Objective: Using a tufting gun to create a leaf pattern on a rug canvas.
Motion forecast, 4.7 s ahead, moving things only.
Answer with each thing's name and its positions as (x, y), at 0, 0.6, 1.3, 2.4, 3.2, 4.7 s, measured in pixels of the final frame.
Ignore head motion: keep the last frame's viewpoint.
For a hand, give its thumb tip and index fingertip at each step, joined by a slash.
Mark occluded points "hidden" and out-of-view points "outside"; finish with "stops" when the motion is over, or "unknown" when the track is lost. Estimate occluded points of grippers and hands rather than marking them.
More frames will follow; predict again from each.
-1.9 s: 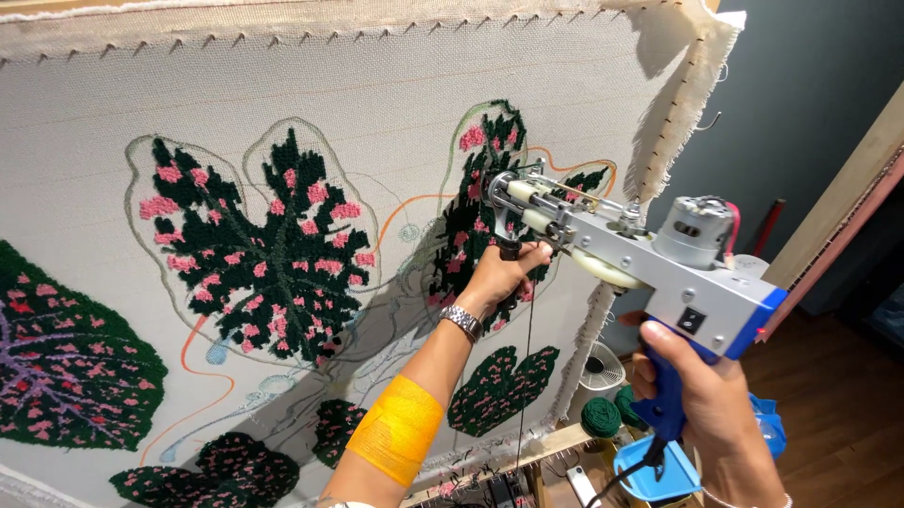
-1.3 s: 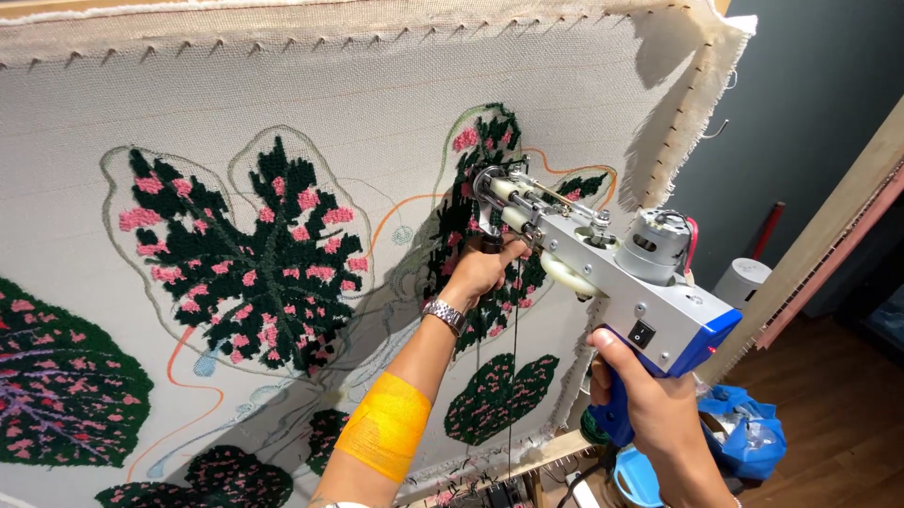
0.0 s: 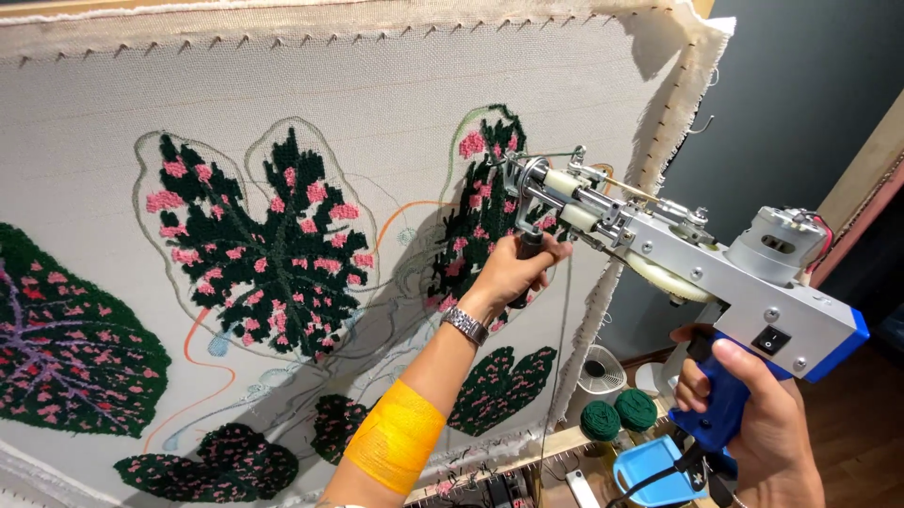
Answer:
silver and blue tufting gun: (702, 274) (742, 269) (750, 286) (724, 287) (703, 289) (673, 272)
dark green yarn strand: (559, 343) (563, 340) (574, 326) (567, 329) (554, 341) (540, 336)
left hand: (568, 250)/(552, 263) (582, 243)/(583, 251) (472, 184)/(470, 176) (481, 191)/(480, 178) (552, 279)/(551, 257) (566, 271)/(559, 278)
right hand: (723, 346)/(679, 334) (768, 348)/(706, 329) (775, 366)/(717, 350) (756, 366)/(699, 350) (738, 365)/(688, 351) (694, 335)/(662, 334)

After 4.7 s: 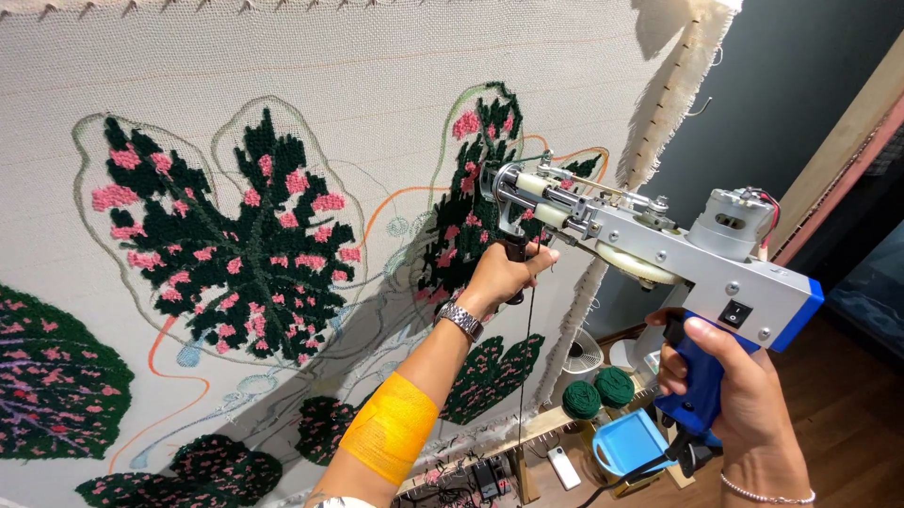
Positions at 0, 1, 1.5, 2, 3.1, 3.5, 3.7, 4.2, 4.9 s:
silver and blue tufting gun: (667, 257) (612, 248) (625, 234) (701, 254) (669, 262) (628, 251) (613, 254) (619, 241) (678, 254)
dark green yarn strand: (530, 325) (542, 299) (557, 298) (559, 315) (541, 316) (541, 315) (528, 319) (553, 297) (566, 297)
left hand: (556, 257)/(547, 264) (518, 222)/(518, 218) (524, 206)/(513, 222) (573, 230)/(574, 232) (555, 242)/(554, 247) (535, 226)/(536, 234) (524, 227)/(523, 232) (528, 206)/(530, 214) (562, 221)/(558, 220)
right hand: (694, 322)/(658, 320) (614, 307)/(597, 316) (626, 293)/(607, 304) (725, 331)/(678, 320) (694, 327)/(656, 324) (634, 314)/(614, 311) (614, 315)/(598, 321) (621, 303)/(605, 309) (696, 323)/(662, 318)

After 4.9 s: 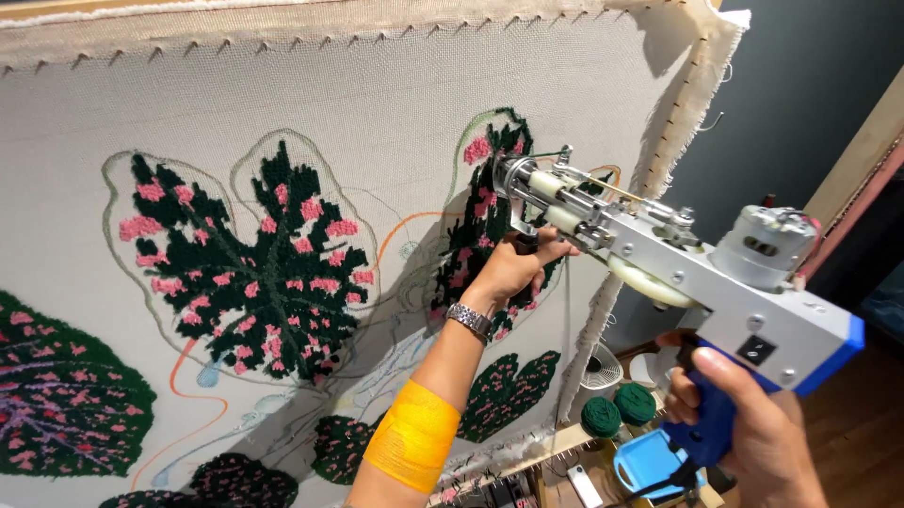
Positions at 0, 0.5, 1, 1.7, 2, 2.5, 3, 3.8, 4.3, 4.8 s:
silver and blue tufting gun: (685, 279) (729, 286) (694, 284) (708, 294) (699, 288) (661, 284) (616, 284) (646, 269) (737, 282) (703, 280)
dark green yarn strand: (572, 322) (583, 341) (558, 345) (569, 356) (555, 348) (552, 346) (532, 348) (609, 325) (584, 343) (570, 346)
left hand: (566, 244)/(562, 243) (590, 257)/(593, 260) (573, 270)/(574, 278) (579, 271)/(573, 264) (576, 268)/(572, 268) (561, 254)/(559, 256) (533, 246)/(535, 247) (547, 231)/(541, 227) (592, 252)/(598, 255) (578, 273)/(575, 280)
right hand: (705, 353)/(671, 345) (762, 368)/(710, 353) (726, 359)/(683, 353) (738, 366)/(705, 357) (730, 360)/(691, 355) (675, 353)/(658, 346) (619, 343)/(622, 348) (648, 330)/(638, 328) (766, 362)/(712, 340) (734, 357)/(689, 347)

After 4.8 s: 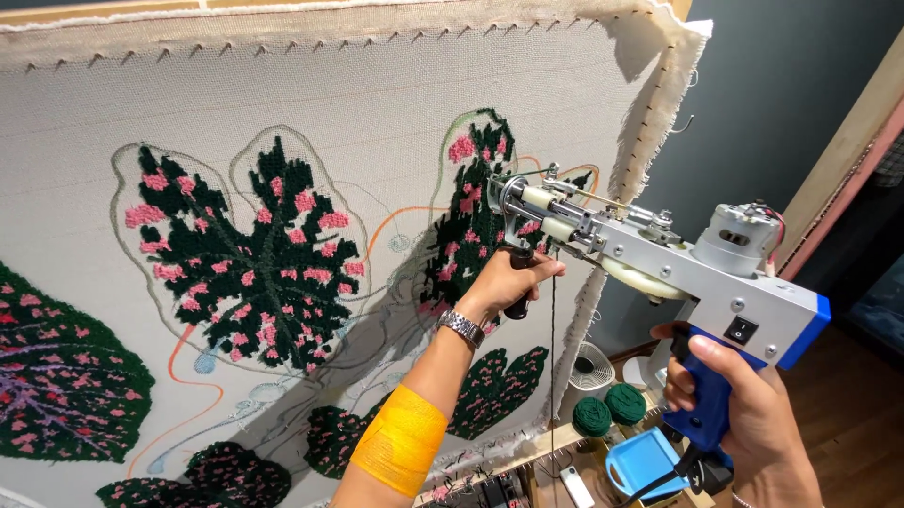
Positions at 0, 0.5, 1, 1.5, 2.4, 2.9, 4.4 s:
silver and blue tufting gun: (672, 272) (659, 271) (602, 277) (599, 267) (701, 279) (679, 282) (606, 262)
dark green yarn strand: (552, 337) (557, 343) (532, 336) (551, 321) (559, 334) (554, 341) (548, 318)
left hand: (559, 268)/(558, 275) (555, 266)/(550, 272) (524, 251)/(525, 251) (519, 235)/(525, 233) (568, 248)/(575, 253) (562, 260)/(561, 275) (524, 232)/(530, 246)
right hand: (697, 341)/(660, 334) (678, 334)/(650, 332) (596, 338)/(582, 337) (588, 323)/(577, 330) (727, 353)/(680, 343) (702, 350)/(664, 345) (600, 318)/(589, 328)

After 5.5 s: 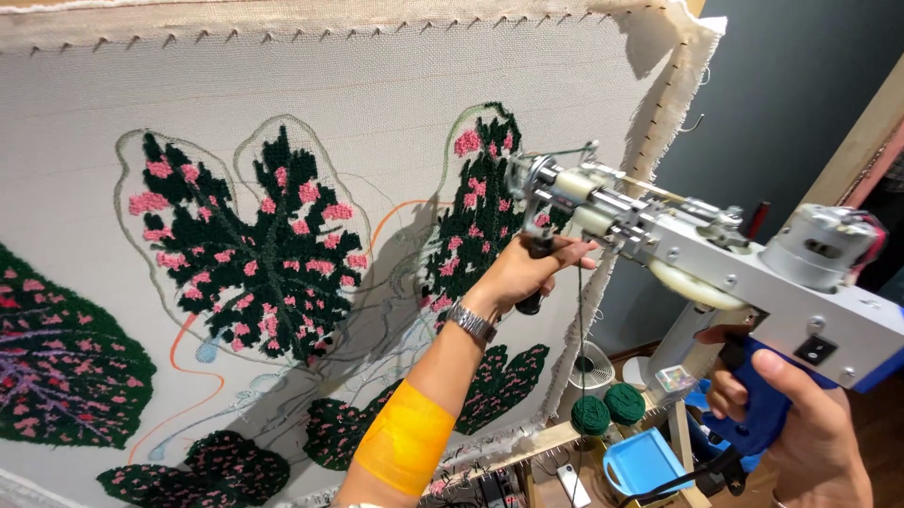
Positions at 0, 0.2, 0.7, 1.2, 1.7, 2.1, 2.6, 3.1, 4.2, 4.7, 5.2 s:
silver and blue tufting gun: (736, 279) (651, 290) (428, 336) (421, 404) (431, 422) (427, 425) (434, 422) (434, 438) (210, 374) (182, 398) (278, 400)
dark green yarn strand: (582, 336) (528, 374) (403, 460) (385, 482) (386, 496) (380, 501) (389, 502) outside (294, 450) (299, 480) (615, 297)
left hand: (580, 250)/(592, 247) (511, 296)/(520, 273) (346, 378)/(346, 376) (333, 431)/(326, 431) (345, 448)/(339, 442) (336, 455)/(332, 452) (345, 454)/(342, 453) (343, 469)/(333, 460) (150, 449)/(153, 444) (119, 480)/(134, 472) (206, 458)/(209, 466)
right hand: (762, 359)/(725, 332) (715, 357)/(661, 334) (508, 210)/(508, 196) (489, 196)/(491, 189) (476, 201)/(482, 188) (492, 207)/(499, 206) (487, 220)/(491, 212) (500, 278)/(496, 296) unknown

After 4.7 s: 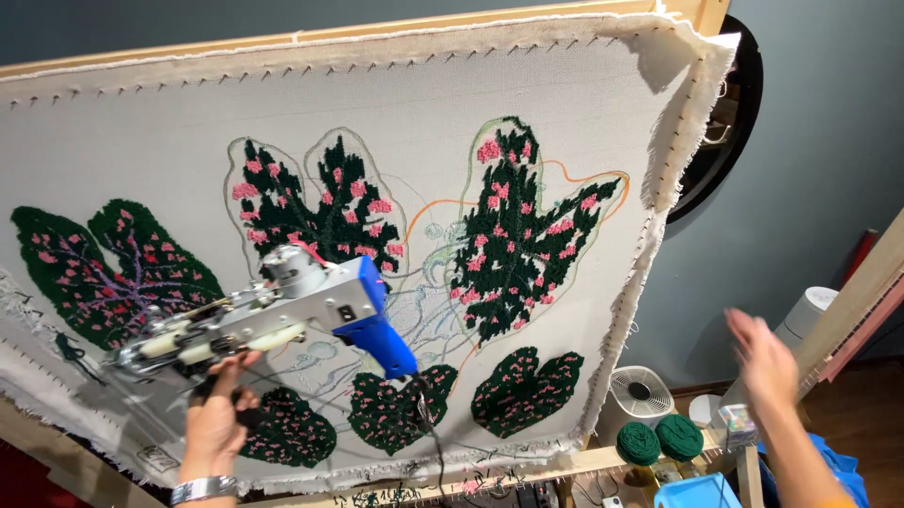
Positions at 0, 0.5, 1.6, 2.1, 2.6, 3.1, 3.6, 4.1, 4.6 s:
silver and blue tufting gun: (271, 319) (331, 334) (679, 275) (662, 264) (644, 257) (589, 266) (585, 256) (602, 241) (633, 248)
dark green yarn strand: (339, 398) (584, 268) (530, 347) (531, 344) (522, 334) (520, 334) (511, 324) (539, 306) (528, 311)
left hand: (228, 361)/(237, 360) (279, 361)/(281, 368) (557, 261)/(566, 271) (554, 254)/(568, 256) (550, 247)/(562, 251) (534, 238)/(533, 247) (524, 231)/(531, 235) (530, 217)/(542, 224) (544, 228)/(551, 229)
right hand: (760, 323)/(734, 312) (611, 143)/(591, 149) (694, 346)/(682, 342) (663, 326)/(649, 321) (637, 312)/(629, 312) (562, 307)/(563, 301) (557, 300)/(562, 311) (569, 285)/(567, 295) (624, 305)/(613, 304)

